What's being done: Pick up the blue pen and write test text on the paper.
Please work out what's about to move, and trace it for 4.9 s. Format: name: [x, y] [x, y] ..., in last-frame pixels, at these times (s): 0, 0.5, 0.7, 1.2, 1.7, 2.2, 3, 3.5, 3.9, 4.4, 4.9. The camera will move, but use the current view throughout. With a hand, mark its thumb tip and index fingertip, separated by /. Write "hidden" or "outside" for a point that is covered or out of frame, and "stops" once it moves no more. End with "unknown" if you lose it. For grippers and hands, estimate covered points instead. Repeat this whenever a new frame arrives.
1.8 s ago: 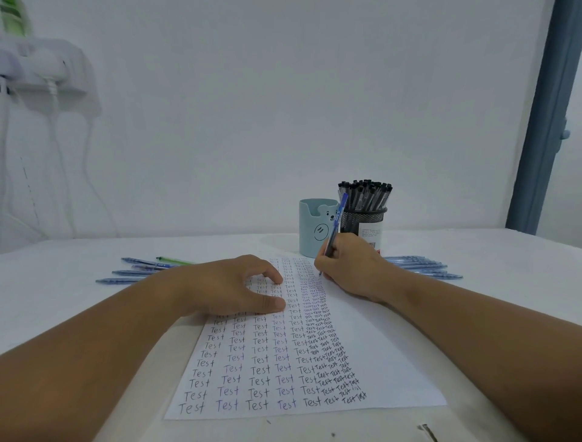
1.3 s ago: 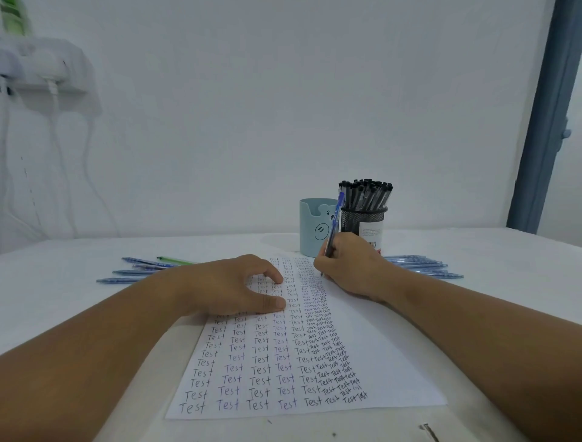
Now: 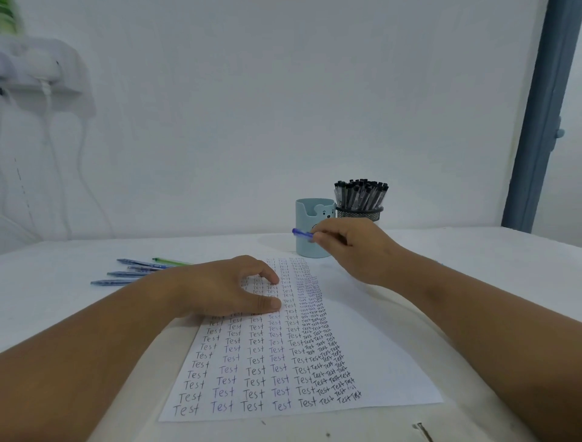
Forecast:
blue retractable pen: [320, 237] [354, 251] [383, 266] hidden hidden hidden hidden hidden hidden hidden hidden
blue retractable pen: [118, 283] [118, 283] [118, 283] [118, 283] [118, 283] [139, 283] [170, 285] [187, 218] [215, 234] [258, 234] [332, 230]
blue pen with pale blue tag: hidden [403, 287] [403, 287] [406, 279] [405, 280] [424, 280] hidden hidden hidden hidden hidden
left hand: [284, 304]/[284, 284] [283, 305]/[283, 284] [283, 304]/[283, 284] [283, 304]/[283, 284] [283, 303]/[283, 283] [253, 253]/[263, 252] [173, 285]/[186, 282] [191, 182]/[201, 187] [192, 206]/[191, 206] [232, 204]/[253, 206] [293, 297]/[288, 280]
right hand: [318, 233]/[314, 245] [345, 249]/[343, 252] [363, 265]/[363, 266] [396, 284]/[383, 274] [393, 272]/[374, 270] [283, 281]/[276, 284] [268, 295]/[266, 293] [268, 294]/[267, 292] [279, 285]/[272, 276] [285, 259]/[289, 264] [315, 252]/[314, 260]

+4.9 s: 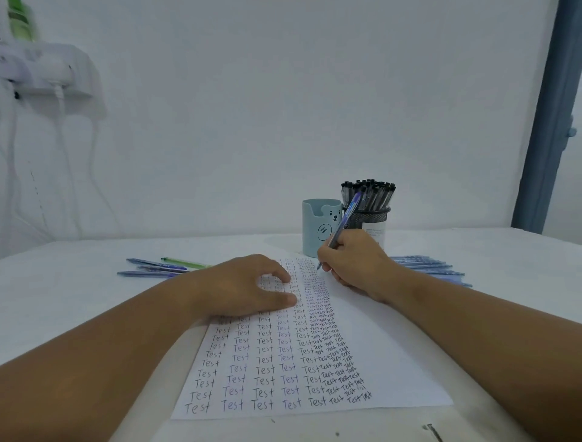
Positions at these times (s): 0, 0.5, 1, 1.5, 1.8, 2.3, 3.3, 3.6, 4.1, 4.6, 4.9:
blue retractable pen: [339, 230] [337, 234] [337, 234] [336, 233] [337, 232] [337, 232] [347, 207] [323, 226] [324, 237] [368, 244] [397, 262]
right hand: [322, 252]/[321, 260] [323, 254]/[323, 265] [322, 256]/[324, 269] [323, 255]/[330, 268] [324, 255]/[331, 267] [323, 254]/[327, 263] [338, 214]/[331, 208] [322, 229]/[314, 222] [322, 232]/[315, 246] [364, 241]/[355, 242] [403, 258]/[380, 260]

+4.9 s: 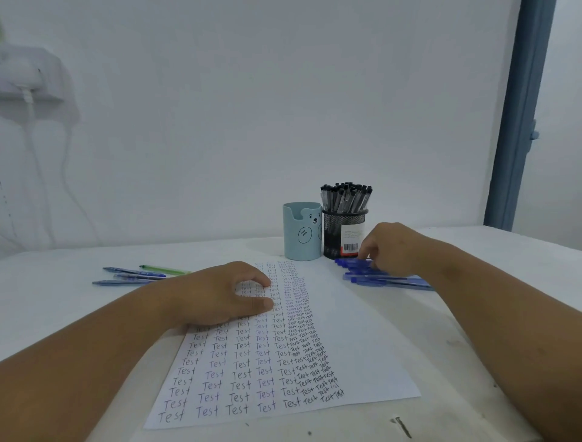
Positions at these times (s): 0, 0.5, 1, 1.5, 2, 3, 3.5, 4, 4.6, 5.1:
blue retractable pen: [125, 283] [125, 283] [125, 283] [125, 283] [165, 285] [185, 246] [226, 248] [318, 232] [318, 237] [315, 237]
left hand: [275, 300]/[275, 282] [275, 301]/[275, 283] [276, 299]/[276, 282] [166, 274]/[191, 269] [168, 281]/[175, 278] [166, 210]/[164, 216] [203, 219]/[203, 225] [282, 284]/[277, 275] [278, 305]/[275, 286] [277, 304]/[276, 287]
right hand: [381, 258]/[359, 261] [345, 278]/[337, 277] [318, 270]/[311, 264] [252, 295]/[248, 295] [253, 296]/[246, 294] [254, 297]/[247, 293] [251, 277]/[253, 269] [303, 261]/[302, 261] [303, 261]/[302, 267] [301, 261]/[301, 267]

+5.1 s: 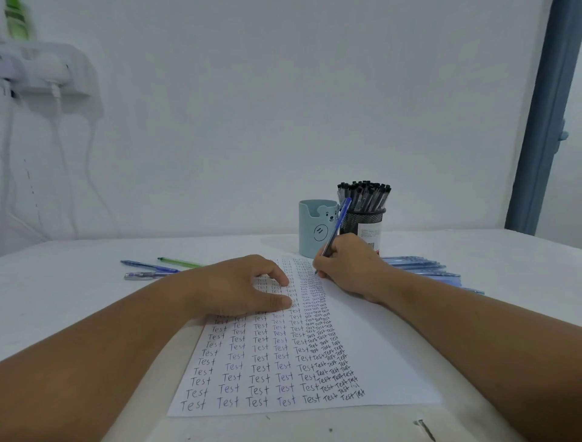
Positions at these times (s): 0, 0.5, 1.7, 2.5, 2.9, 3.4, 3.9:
blue retractable pen: [334, 234] [334, 234] [335, 233] [338, 213] [323, 227] [321, 245] [344, 247]
right hand: [317, 259]/[317, 264] [319, 258]/[319, 263] [323, 257]/[323, 262] [325, 221]/[328, 246] [320, 228]/[314, 242] [306, 246]/[300, 240] [341, 247]/[330, 249]

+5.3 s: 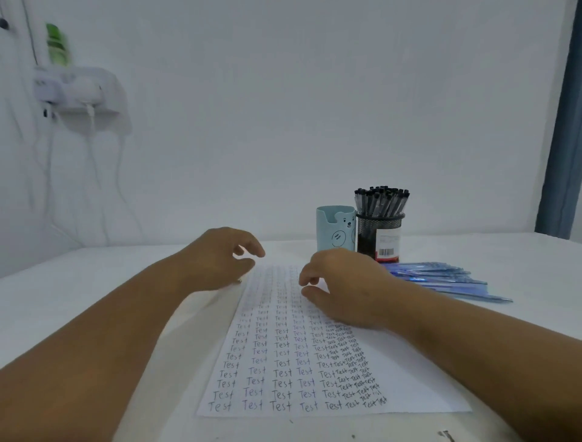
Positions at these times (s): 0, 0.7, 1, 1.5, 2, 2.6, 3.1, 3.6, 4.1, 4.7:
clear capped pen: [183, 283] [183, 283] [183, 283] [209, 289] [218, 289] [231, 231] [305, 247] [330, 242] [381, 228] [356, 242]
blue retractable pen: hidden [192, 278] [194, 277] [215, 283] [204, 281] [185, 279] stops
left hand: [253, 260]/[266, 256] [186, 275]/[203, 274] [197, 280]/[203, 276] [220, 284]/[226, 282] [247, 285]/[255, 284] [253, 214]/[265, 223] [294, 257]/[300, 276] [309, 255]/[300, 275] [312, 302]/[298, 281] [311, 301]/[297, 283]
right hand: [302, 283]/[299, 281] [301, 292]/[298, 295] [301, 293]/[298, 295] [302, 292]/[298, 293] [301, 291]/[298, 293] [305, 271]/[299, 273] [330, 223]/[333, 246] [315, 232]/[322, 262] [354, 241]/[353, 240] [338, 257]/[338, 268]

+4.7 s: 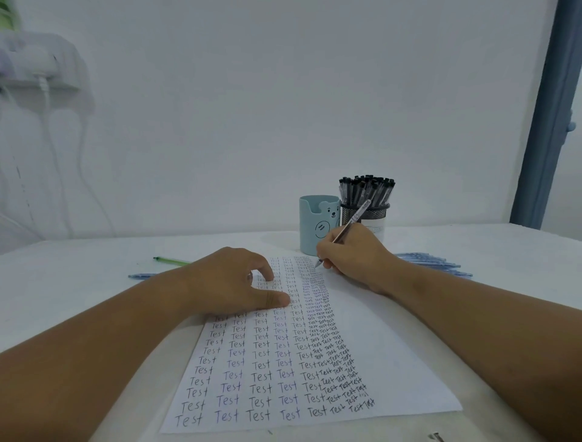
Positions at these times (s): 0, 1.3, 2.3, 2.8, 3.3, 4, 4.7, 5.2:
clear capped pen: [344, 232] [342, 232] [343, 232] [344, 231] [347, 223] [315, 236] [310, 251] [305, 244]
left hand: [293, 296]/[279, 276] [293, 294]/[278, 276] [292, 294]/[278, 277] [291, 295]/[277, 278] [261, 257]/[274, 244] [286, 261]/[282, 242] [267, 257]/[271, 267] [287, 248]/[290, 247]
right hand: [322, 249]/[322, 260] [322, 246]/[323, 259] [324, 245]/[326, 256] [325, 243]/[328, 257] [310, 240]/[312, 240] [294, 244]/[299, 242] [318, 253]/[322, 253] [313, 247]/[306, 239]

